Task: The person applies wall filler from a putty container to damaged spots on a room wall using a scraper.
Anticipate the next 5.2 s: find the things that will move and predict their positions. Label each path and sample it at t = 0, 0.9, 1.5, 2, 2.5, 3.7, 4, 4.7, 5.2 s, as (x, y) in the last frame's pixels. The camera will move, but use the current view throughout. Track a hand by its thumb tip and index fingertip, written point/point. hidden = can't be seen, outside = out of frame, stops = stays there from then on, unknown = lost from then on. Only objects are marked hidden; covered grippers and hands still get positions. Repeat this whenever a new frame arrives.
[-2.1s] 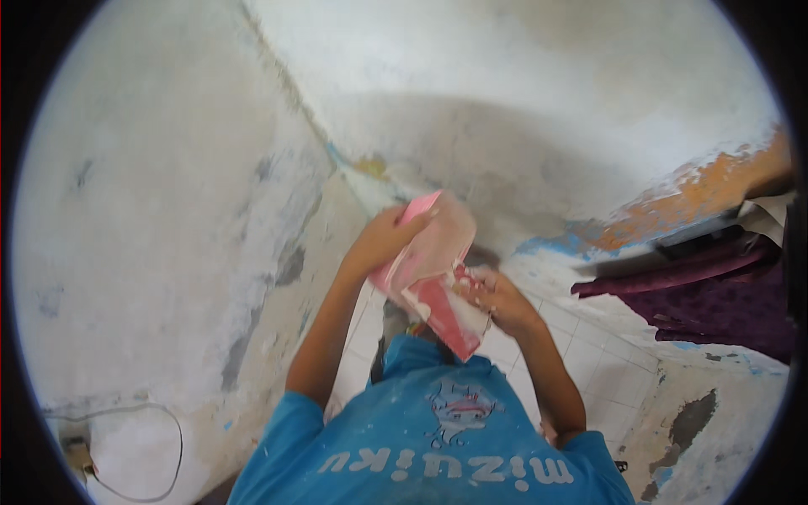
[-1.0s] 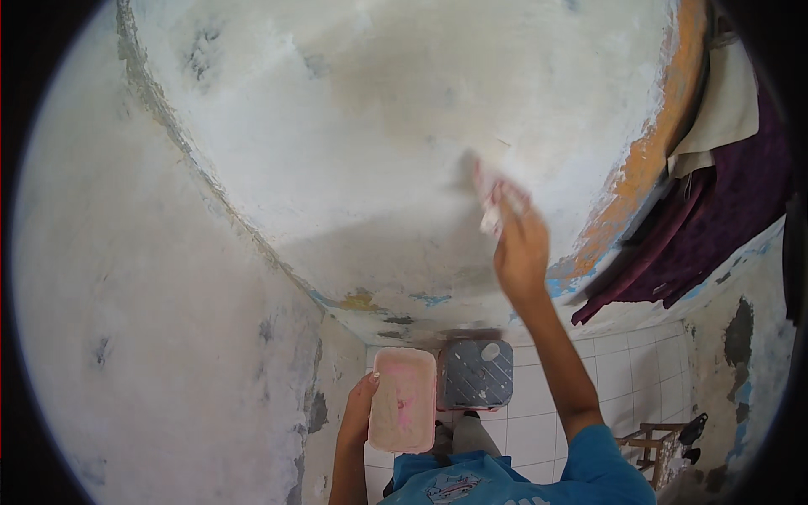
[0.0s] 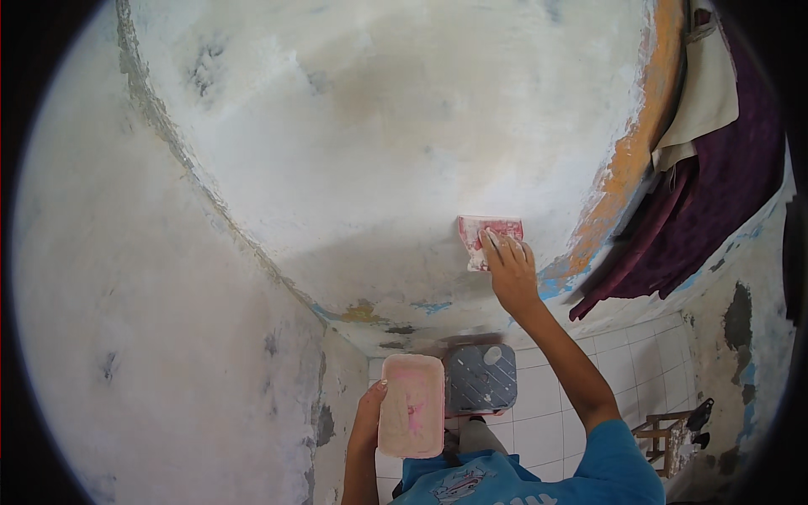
pink putty container: (412, 405) (414, 404) (417, 404) (420, 404) (420, 405) (414, 411) (417, 412) (450, 405) (475, 382)
red plastic scraper: (489, 240) (526, 139) (506, 169) (524, 132) (513, 123) (453, 229) (552, 145) (528, 205) (518, 355)
left hand: (382, 381)/(399, 382) (386, 379)/(404, 378) (389, 379)/(408, 378) (391, 380)/(409, 379) (392, 381)/(409, 379) (385, 387)/(404, 386) (390, 389)/(408, 385) (420, 384)/(438, 378) (440, 370)/(450, 362)
right hand: (498, 253)/(489, 225) (529, 176)/(522, 137) (513, 198)/(499, 163) (528, 168)/(520, 129) (518, 155)/(509, 117) (465, 243)/(449, 217) (542, 188)/(537, 150) (531, 228)/(522, 198) (530, 332)/(523, 332)

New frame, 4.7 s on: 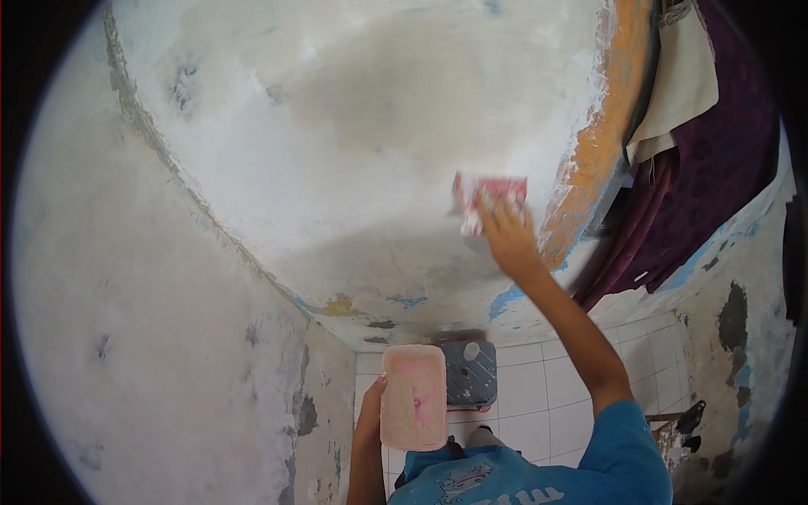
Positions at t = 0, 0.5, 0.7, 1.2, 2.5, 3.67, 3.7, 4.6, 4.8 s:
pink putty container: (413, 398) (437, 375) (444, 381) (464, 387) (466, 377) (441, 353) (441, 352) (433, 369) (435, 369)
red plastic scraper: (487, 199) (477, 350) (512, 334) (521, 375) (494, 410) (539, 165) (537, 164) (513, 188) (526, 143)
left hand: (383, 375)/(402, 371) (400, 362)/(413, 355) (411, 361)/(423, 356) (432, 363)/(444, 360) (472, 354)/(442, 341) (406, 327)/(422, 323) (407, 328)/(422, 324) (401, 347)/(414, 342) (402, 348)/(417, 342)
right hand: (491, 222)/(480, 193) (490, 327)/(483, 327) (522, 328)/(515, 329) (550, 378)/(531, 376) (494, 391)/(487, 382) (554, 198)/(554, 161) (546, 201)/(543, 166) (521, 215)/(511, 181) (529, 186)/(522, 148)

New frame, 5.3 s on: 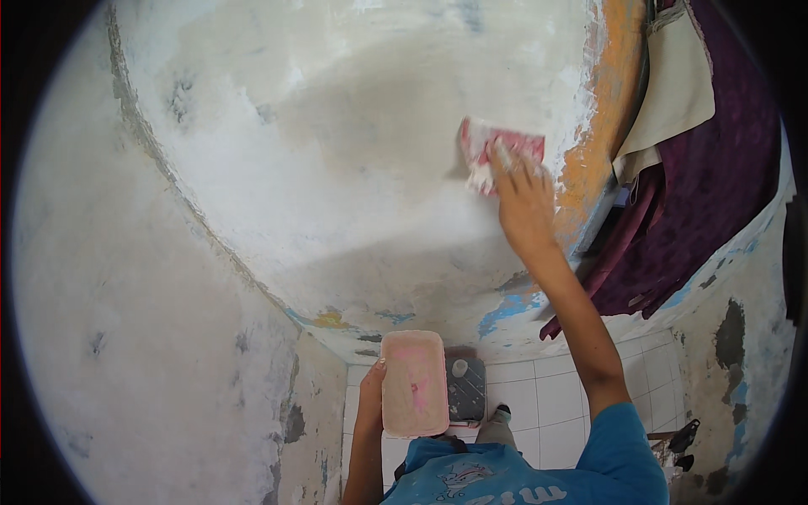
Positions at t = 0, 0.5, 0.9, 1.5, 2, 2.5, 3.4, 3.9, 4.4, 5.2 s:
pink putty container: (414, 384) (411, 379) (415, 375) (439, 369) (468, 377) (482, 384) (498, 382) (472, 366) (455, 389) (466, 383)
red plastic scraper: (499, 153) (533, 161) (523, 206) (528, 173) (506, 279) (540, 322) (544, 329) (505, 394) (495, 399) (533, 199)
left hand: (381, 360)/(398, 357) (376, 357)/(395, 353) (377, 355)/(396, 348) (402, 353)/(421, 341) (427, 373)/(442, 357) (447, 377)/(450, 366) (491, 361)/(461, 351) (478, 346)/(441, 338) (431, 372)/(432, 365) (432, 368)/(448, 364)
right hand: (508, 192)/(499, 154) (536, 204)/(529, 162) (528, 235)/(521, 201) (528, 217)/(521, 180) (517, 282)/(510, 271) (552, 324)/(542, 322) (554, 323)/(549, 312) (507, 379)/(497, 366) (503, 380)/(491, 378) (534, 231)/(527, 198)

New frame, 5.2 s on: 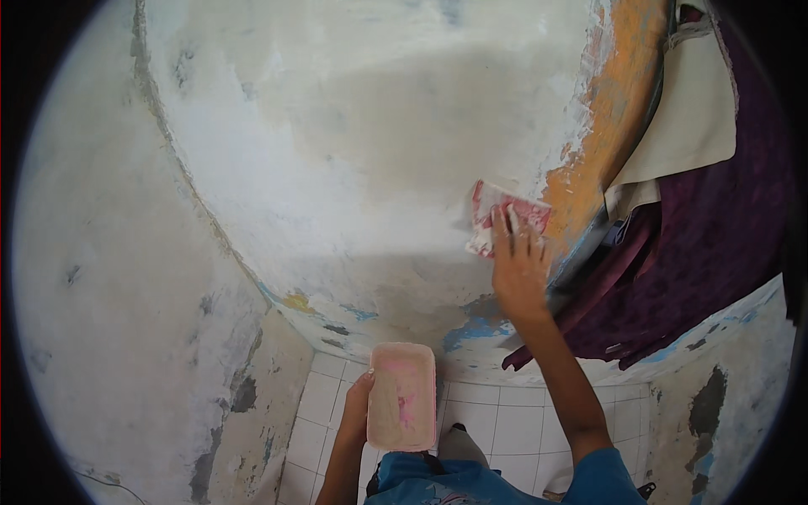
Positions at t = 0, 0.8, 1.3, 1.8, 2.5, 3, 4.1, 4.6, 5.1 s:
pink putty container: (401, 396) (397, 406) (397, 424) (393, 447) (363, 461) (364, 467) hidden (354, 444) (355, 455)
red plastic scraper: (505, 218) (473, 284) (461, 290) (468, 232) (452, 249) (471, 225) (435, 242) (390, 428) (401, 467)
left hand: (369, 373)/(389, 372) (363, 383)/(384, 379) (363, 400)/(383, 395) (357, 431)/(377, 424) (342, 440)/(362, 433) (346, 448)/(366, 440) unknown
right hand: (501, 253)/(498, 216) (481, 305)/(473, 277) (463, 307)/(459, 282) (468, 260)/(461, 231) (457, 271)/(451, 244) (475, 249)/(467, 220) (446, 262)/(438, 234) (404, 418)/(398, 407) (417, 463)/(417, 453)

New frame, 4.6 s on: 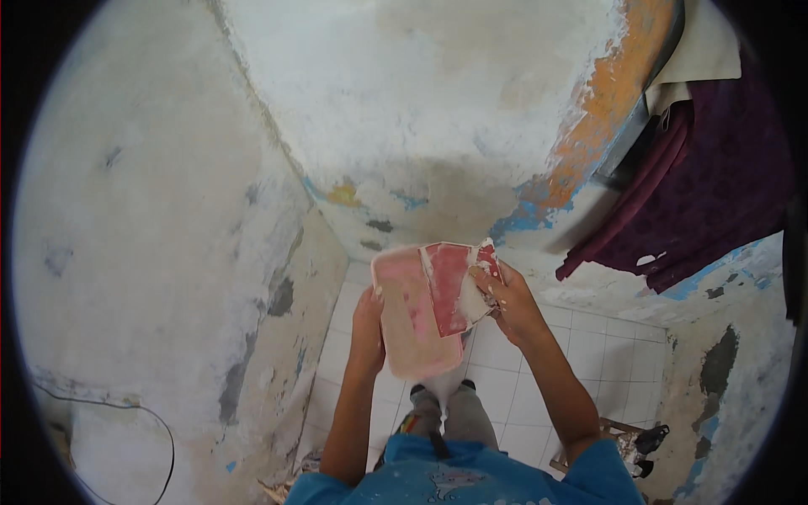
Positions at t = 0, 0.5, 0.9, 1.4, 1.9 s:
pink putty container: (417, 312) (416, 326) (436, 321) (440, 320) (422, 313)
red plastic scraper: (461, 284) (473, 327) (462, 319) (457, 318) (438, 311)
left hand: (370, 292)/(391, 286) (374, 309)/(397, 301) (400, 310)/(420, 302) (408, 320)/(420, 312) (395, 315)/(404, 310)
right hand: (477, 269)/(469, 262) (491, 319)/(488, 310) (472, 319)/(477, 297) (469, 292)/(476, 276) (454, 275)/(462, 262)

